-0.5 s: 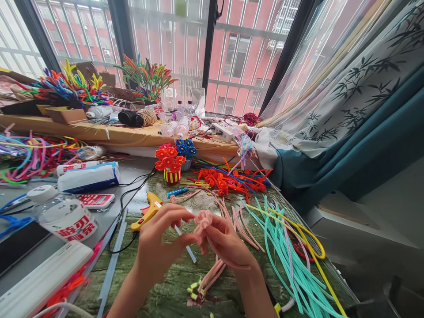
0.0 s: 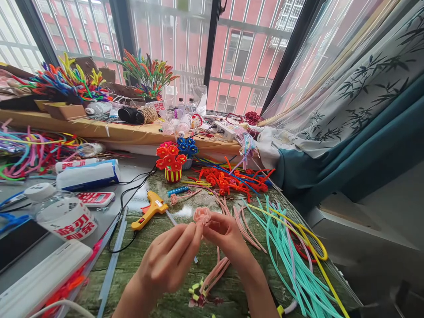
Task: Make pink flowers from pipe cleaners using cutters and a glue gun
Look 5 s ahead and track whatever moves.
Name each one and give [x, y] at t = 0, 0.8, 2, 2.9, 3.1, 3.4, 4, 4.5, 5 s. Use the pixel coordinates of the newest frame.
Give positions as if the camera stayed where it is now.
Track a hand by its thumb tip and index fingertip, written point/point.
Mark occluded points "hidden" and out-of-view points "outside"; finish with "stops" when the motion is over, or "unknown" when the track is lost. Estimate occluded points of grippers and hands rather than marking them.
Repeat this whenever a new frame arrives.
pink pipe cleaner flower: [201, 216] [201, 213] [199, 216] [198, 219] [198, 221] [199, 220] [208, 226] [210, 223] [204, 217]
left hand: [195, 244]/[205, 228] [195, 228]/[206, 217] [200, 222]/[204, 227] [199, 219]/[199, 226] [198, 219]/[199, 227] [197, 218]/[198, 224] [210, 230]/[209, 221] [209, 230]/[207, 217] [206, 224]/[205, 212]
right hand: [200, 227]/[197, 228] [202, 220]/[193, 218] [201, 221]/[192, 223] [200, 223]/[193, 227] [198, 225]/[191, 228] [199, 224]/[194, 228] [204, 230]/[200, 234] [206, 228]/[200, 228] [207, 222]/[206, 211]

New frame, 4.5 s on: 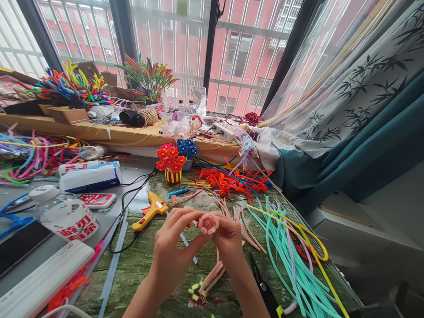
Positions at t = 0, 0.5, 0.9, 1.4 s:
right hand: [204, 229]/[199, 228] [206, 223]/[205, 212] [206, 227]/[210, 229] [209, 224]/[209, 230]

